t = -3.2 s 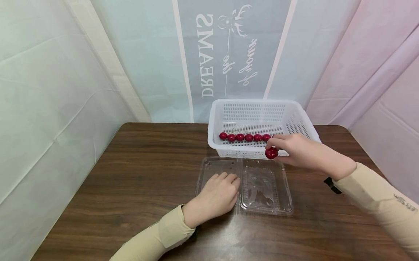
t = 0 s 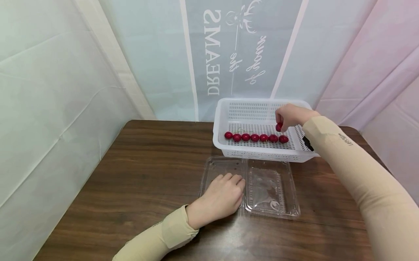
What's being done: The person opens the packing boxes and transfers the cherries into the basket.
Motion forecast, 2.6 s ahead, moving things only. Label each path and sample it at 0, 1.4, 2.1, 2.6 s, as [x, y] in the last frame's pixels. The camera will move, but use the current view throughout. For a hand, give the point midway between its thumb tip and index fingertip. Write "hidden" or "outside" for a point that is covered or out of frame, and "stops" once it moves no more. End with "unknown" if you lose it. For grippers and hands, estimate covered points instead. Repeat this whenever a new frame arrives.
dark red cherry: [279, 127] [290, 134] [290, 137] hidden
right hand: [285, 128] [296, 135] [297, 138] unknown

